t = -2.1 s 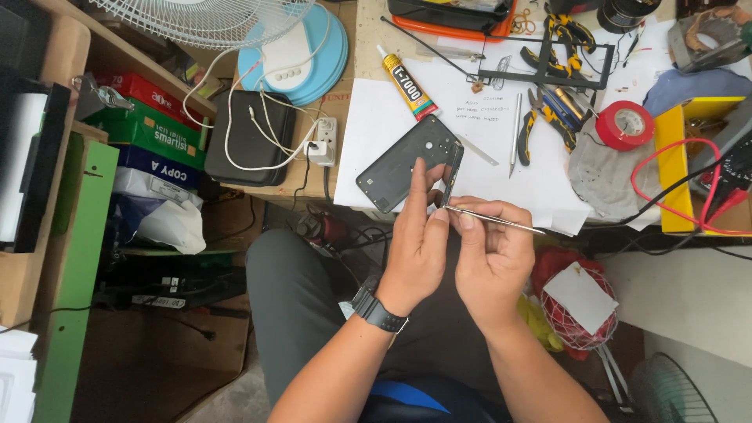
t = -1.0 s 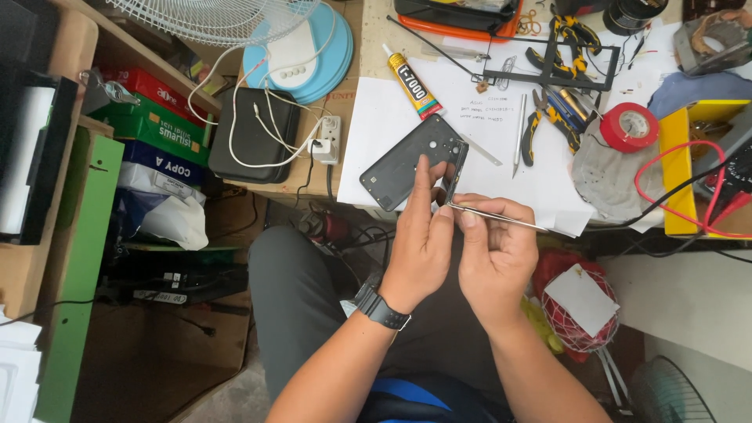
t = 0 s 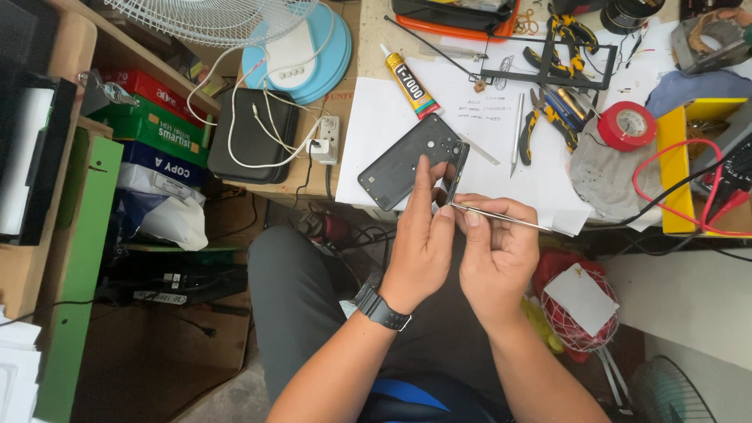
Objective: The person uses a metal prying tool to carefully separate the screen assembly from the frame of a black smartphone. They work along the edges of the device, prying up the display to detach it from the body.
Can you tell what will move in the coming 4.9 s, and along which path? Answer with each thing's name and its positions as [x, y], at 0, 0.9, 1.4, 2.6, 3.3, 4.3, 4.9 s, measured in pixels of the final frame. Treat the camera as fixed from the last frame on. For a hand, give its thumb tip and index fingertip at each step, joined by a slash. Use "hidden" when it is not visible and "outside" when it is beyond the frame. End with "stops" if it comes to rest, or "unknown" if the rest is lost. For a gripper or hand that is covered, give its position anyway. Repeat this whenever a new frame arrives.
black smartphone body: [451, 183] [446, 184] [436, 185] [404, 205] [404, 213] stops
metal tweezers (prying tool): [501, 217] [497, 215] [491, 214] [455, 239] [434, 245] [443, 240] [442, 240]
left hand: [442, 211]/[420, 158] [443, 219]/[418, 160] [437, 217]/[408, 160] [433, 238]/[370, 175] [431, 229]/[356, 172] stops
right hand: [477, 210]/[485, 205] [478, 209]/[486, 205] [468, 209]/[476, 204] [425, 220]/[440, 220] [409, 222]/[416, 226] [419, 222]/[427, 221] [417, 221]/[424, 223]

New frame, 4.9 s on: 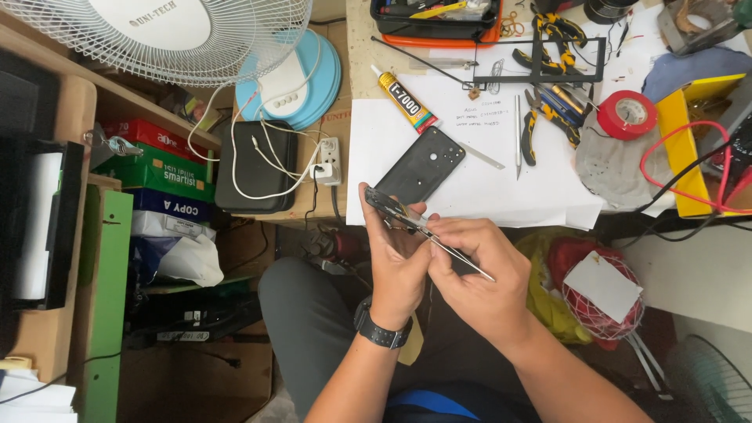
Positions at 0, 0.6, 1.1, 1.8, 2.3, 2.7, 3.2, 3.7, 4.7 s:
black smartphone body: [419, 227] [419, 227] [420, 227] [400, 228] [403, 212] stops
metal tweezers (prying tool): [459, 255] [460, 255] [460, 255] [483, 181] [450, 161] [450, 160] [448, 162] [449, 160] [436, 161]
left hand: [447, 239]/[362, 190] [447, 240]/[364, 192] [446, 240]/[364, 193] [418, 241]/[354, 196] [415, 227]/[356, 179] stops
right hand: [432, 239]/[439, 240] [433, 240]/[441, 240] [434, 238]/[442, 238] [466, 185]/[473, 174] [443, 170]/[447, 159] [442, 169]/[447, 158] [436, 170]/[442, 163] [437, 165]/[445, 162] [427, 169]/[431, 162]

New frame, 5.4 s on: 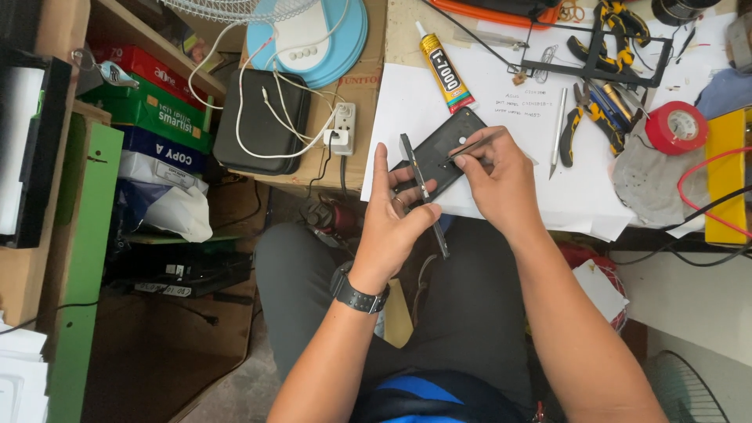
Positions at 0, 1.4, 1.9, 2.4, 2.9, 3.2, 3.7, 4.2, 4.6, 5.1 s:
black smartphone body: [425, 196] [425, 195] [421, 193] [430, 188] [442, 196] [444, 200] [445, 208] stops
metal tweezers (prying tool): [472, 147] [471, 147] [494, 139] [555, 168] [557, 179] [552, 183] [516, 192] [512, 191] [511, 192] [518, 178]
left hand: [435, 212]/[380, 152] [434, 208]/[378, 152] [431, 211]/[380, 154] [438, 202]/[405, 148] [453, 206]/[428, 159] [455, 213]/[441, 172] [451, 220]/[465, 179] [453, 222]/[470, 177] [454, 224]/[470, 177] [448, 224]/[472, 180]
right hand: [462, 154]/[468, 144] [458, 156]/[464, 149] [475, 148]/[486, 139] [526, 156]/[545, 160] [527, 170]/[548, 176] [526, 170]/[546, 179] [494, 179]/[510, 185] [491, 179]/[507, 183] [491, 181]/[505, 188] [508, 173]/[517, 169]

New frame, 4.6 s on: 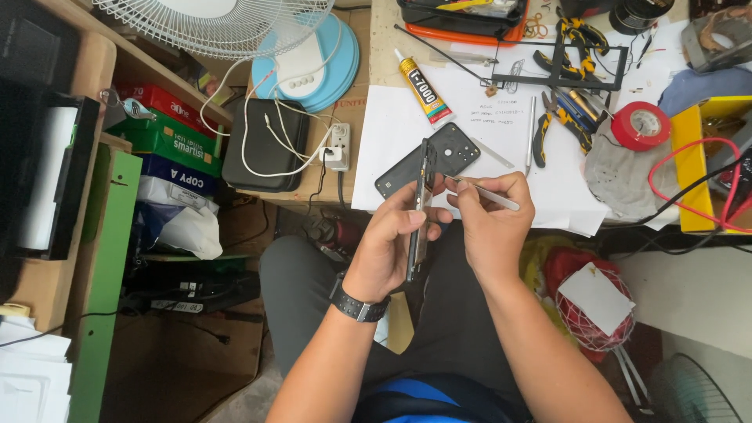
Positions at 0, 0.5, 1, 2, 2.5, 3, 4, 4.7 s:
black smartphone body: [419, 209] [418, 211] [421, 213] [419, 215] [420, 214] [420, 215] [421, 222] [425, 228]
metal tweezers (prying tool): [483, 192] [488, 178] [500, 165] [488, 161] [488, 161] [489, 161] [527, 169] [523, 178]
left hand: [423, 218]/[443, 179] [418, 218]/[445, 182] [417, 223]/[451, 189] [411, 225]/[448, 199] [410, 228]/[447, 201] [410, 226]/[447, 200] [427, 235]/[429, 197] [432, 240]/[431, 198]
right hand: [464, 182]/[478, 188] [479, 174]/[487, 170] [487, 174]/[489, 158] [478, 169]/[475, 161] [478, 170]/[474, 163] [478, 170]/[476, 164] [511, 171]/[520, 166] [508, 181]/[516, 172]

